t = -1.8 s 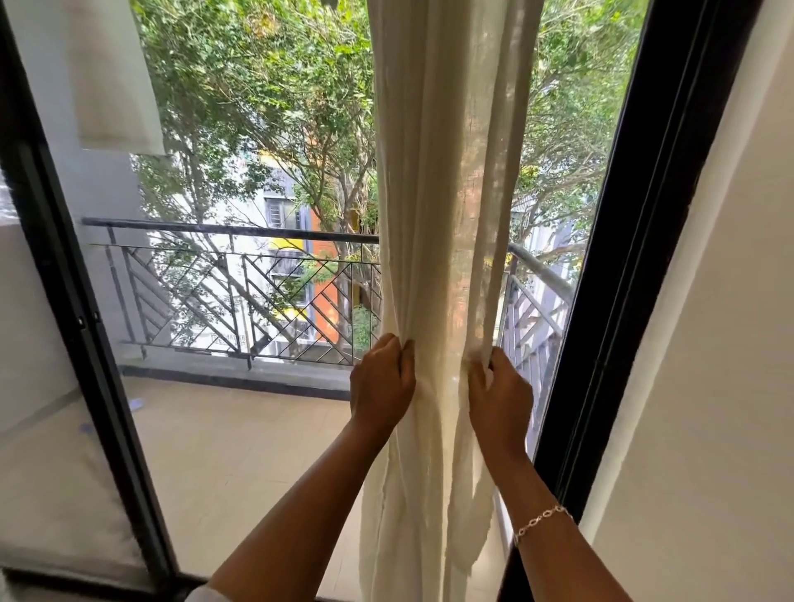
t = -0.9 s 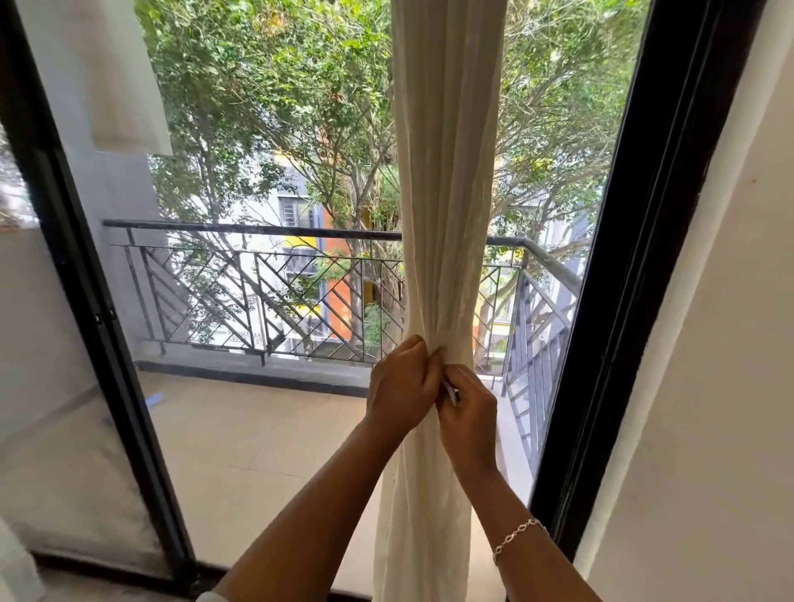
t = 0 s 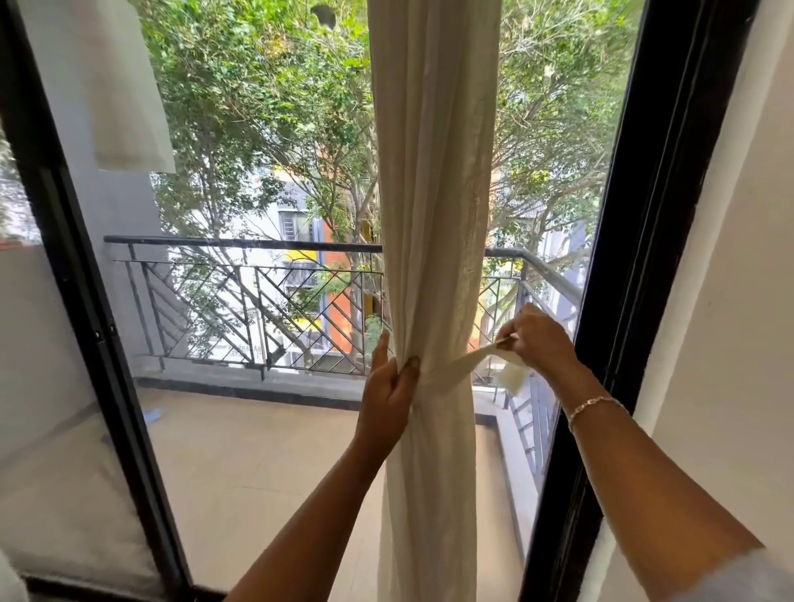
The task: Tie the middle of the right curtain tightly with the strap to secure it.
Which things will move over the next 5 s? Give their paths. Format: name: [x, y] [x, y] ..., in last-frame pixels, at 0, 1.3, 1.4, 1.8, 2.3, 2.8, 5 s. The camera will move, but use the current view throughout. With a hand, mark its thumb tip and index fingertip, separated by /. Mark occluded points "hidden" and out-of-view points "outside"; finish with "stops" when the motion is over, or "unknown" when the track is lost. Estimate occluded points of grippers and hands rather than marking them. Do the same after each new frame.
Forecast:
cream curtain: [432, 298] [427, 300] [429, 300] [423, 301] [415, 301] [409, 303] [402, 307]
cream fabric curtain strap: [469, 361] [356, 365] [362, 359] [336, 383] [368, 418] [395, 410] [392, 404]
left hand: [416, 358]/[430, 350] [408, 347]/[401, 343] [405, 346]/[399, 344] unknown
right hand: [493, 346]/[495, 340] [443, 332]/[430, 339] [443, 327]/[435, 336] [372, 359]/[350, 329] [378, 402]/[377, 407] [403, 437]/[404, 428] [400, 432]/[389, 431]

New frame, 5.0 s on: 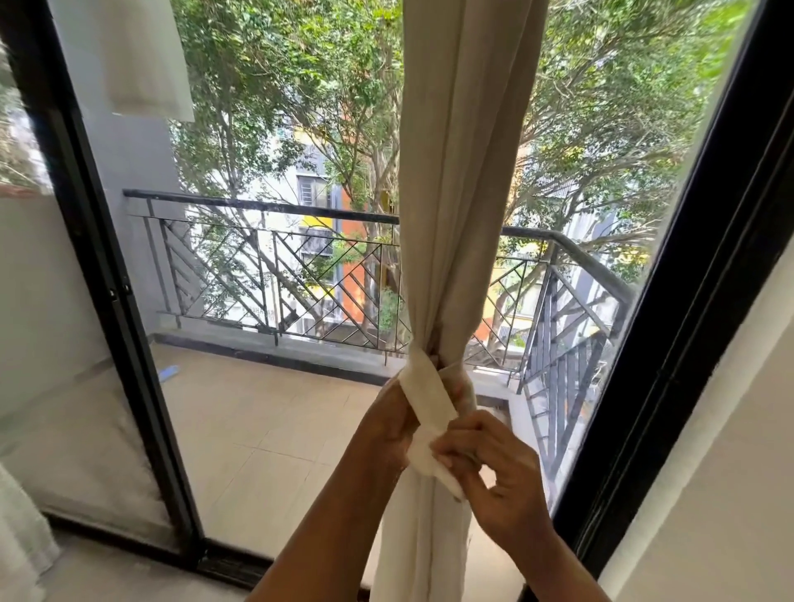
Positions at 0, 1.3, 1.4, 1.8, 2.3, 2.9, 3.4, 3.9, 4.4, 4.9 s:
cream fabric curtain strap: [431, 403] [426, 376] [427, 375] [426, 376] [418, 374] [423, 377] [422, 378] [426, 391] [429, 392] [425, 387]
left hand: [427, 376]/[448, 369] [417, 354]/[433, 349] [419, 357]/[435, 354] [427, 362]/[437, 352] [414, 353]/[425, 345] [422, 359]/[436, 362] [424, 359]/[441, 369] [431, 366]/[445, 373] [432, 369]/[442, 378] [430, 363]/[443, 374]
right hand: [445, 442]/[432, 441] [449, 374]/[443, 380] [451, 377]/[447, 385] [451, 389]/[448, 383] [446, 380]/[434, 369] [441, 396]/[442, 364] [442, 388]/[438, 379] [451, 386]/[444, 370] [452, 399]/[438, 369] [444, 407]/[443, 395]

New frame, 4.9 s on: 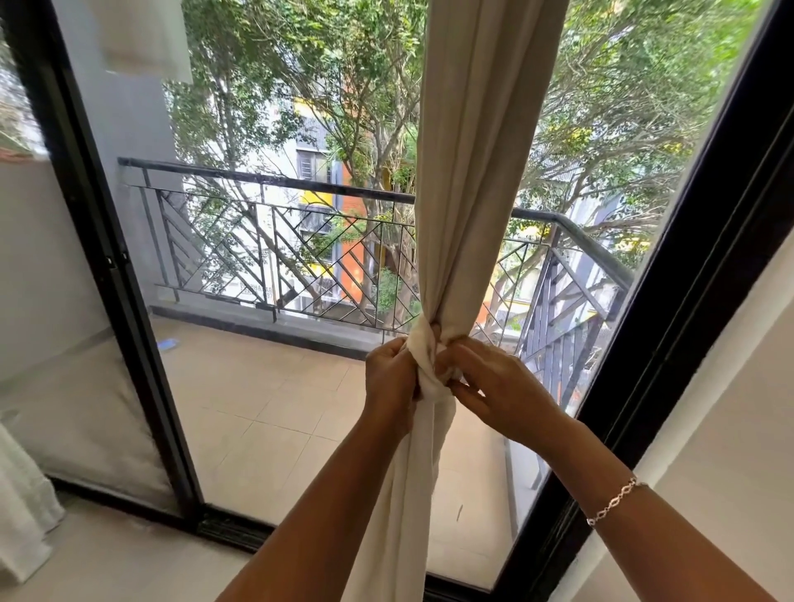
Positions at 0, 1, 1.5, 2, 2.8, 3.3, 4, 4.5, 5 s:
cream curtain: [455, 273] [470, 279] [464, 280] [471, 282] [485, 308] [494, 318] [490, 312] [472, 306] [465, 290]
cream fabric curtain strap: [424, 357] [436, 357] [435, 359] [445, 375] [462, 407] [472, 415] [477, 399] [463, 387] [459, 373]
left hand: [429, 335]/[442, 346] [440, 339]/[449, 346] [435, 338]/[448, 345] [444, 347]/[451, 346] [487, 430]/[490, 421] [494, 448]/[498, 460] [497, 428]/[507, 426] [487, 415]/[492, 406] [441, 400]/[433, 357]
right hand: [442, 377]/[442, 365] [448, 374]/[447, 374] [457, 363]/[452, 363] [463, 407]/[457, 404] [463, 454]/[452, 461] [454, 483]/[452, 487] [456, 492]/[454, 494] [448, 489]/[444, 491] [489, 431]/[509, 385]

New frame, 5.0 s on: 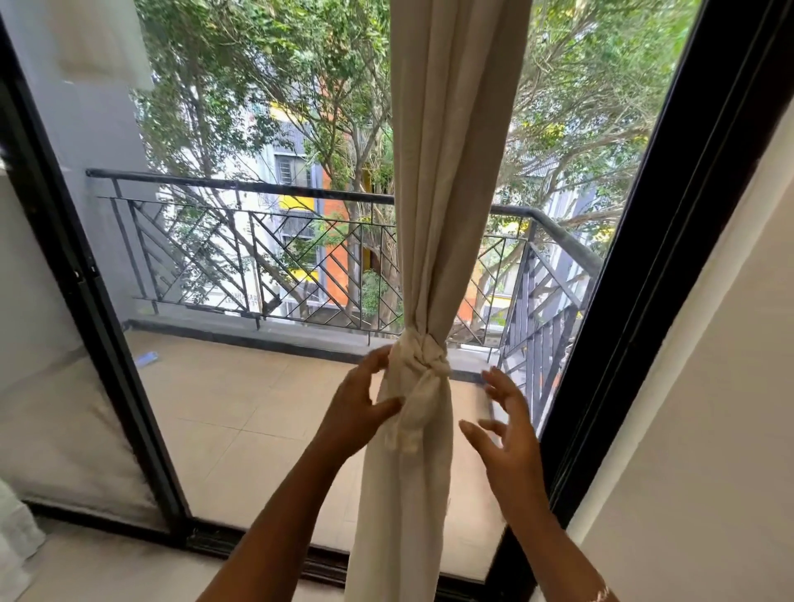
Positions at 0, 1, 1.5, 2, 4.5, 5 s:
cream curtain: [435, 285] [454, 262] [518, 136] outside outside [355, 600]

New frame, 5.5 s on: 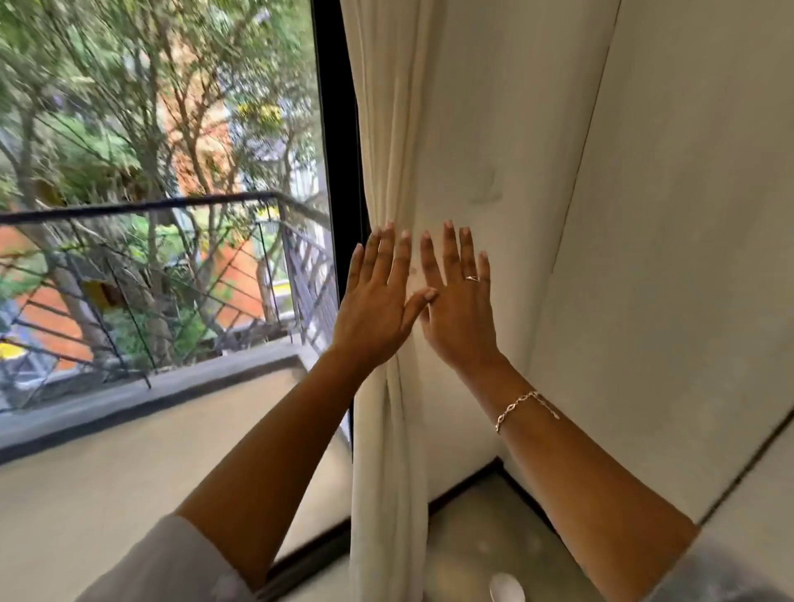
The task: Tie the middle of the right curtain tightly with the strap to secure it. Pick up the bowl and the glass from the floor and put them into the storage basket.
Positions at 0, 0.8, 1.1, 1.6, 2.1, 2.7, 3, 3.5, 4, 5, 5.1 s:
small pale pink bowl: [506, 590] [506, 590] [506, 590] [506, 590] [506, 590] [506, 590] [516, 592] [562, 524] [656, 511] outside outside
left hand: [433, 285]/[402, 233] [469, 517]/[442, 458] [519, 524]/[490, 463] [557, 461]/[530, 425] [518, 525]/[495, 516] [496, 563]/[492, 584] [500, 564]/[509, 586] [535, 496]/[547, 519] [620, 466]/[640, 498] outside outside
right hand: [418, 284]/[427, 232] [522, 525]/[539, 472] [566, 545]/[584, 492] [616, 499]/[626, 463] [566, 550]/[568, 543] [536, 586]/[529, 598] [535, 581]/[524, 592] [590, 508]/[572, 523] [707, 508]/[672, 517] outside outside

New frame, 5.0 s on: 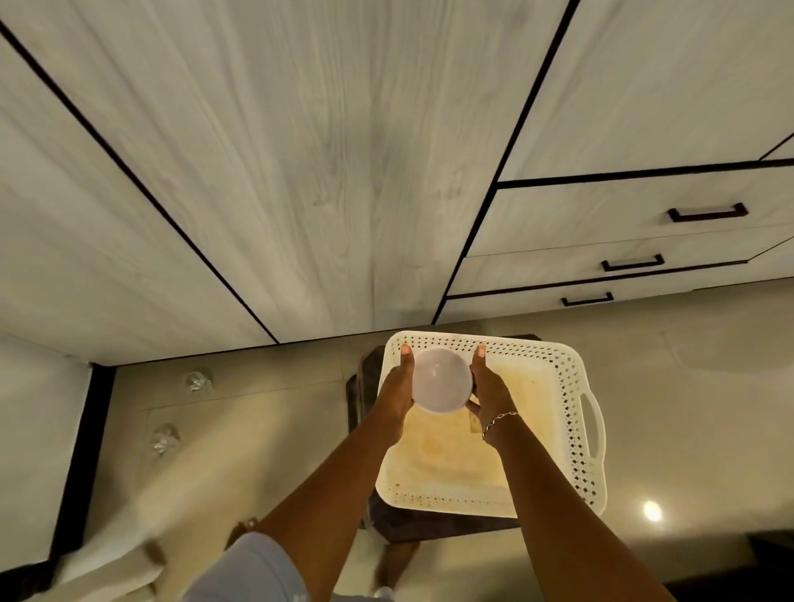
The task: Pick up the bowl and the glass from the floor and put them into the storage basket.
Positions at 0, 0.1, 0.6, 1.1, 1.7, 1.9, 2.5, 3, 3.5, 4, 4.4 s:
small pale pink bowl: [440, 380] [441, 382] [441, 389] [417, 388] stops
clear cut-pattern drinking glass: [165, 441] [165, 441] [165, 441] [165, 441] [165, 441] [165, 441] [165, 441] [161, 449] [137, 431] [90, 389] [130, 384]
left hand: [407, 346]/[420, 354] [412, 347]/[425, 351] [428, 360]/[432, 370] [390, 383]/[362, 355] [3, 456]/[16, 406] outside [74, 448]/[75, 451] [111, 451]/[148, 446] [74, 429]/[121, 424] outside/[65, 377] [15, 356]/[98, 374]
right hand: [477, 348]/[458, 372] [475, 351]/[451, 373] [458, 369]/[458, 382] [410, 396]/[434, 349] [120, 418]/[149, 367] [56, 444]/[79, 387] [133, 454]/[118, 425] [167, 459]/[167, 439] [139, 436]/[137, 411] [82, 413]/[88, 367] [124, 415]/[127, 353]

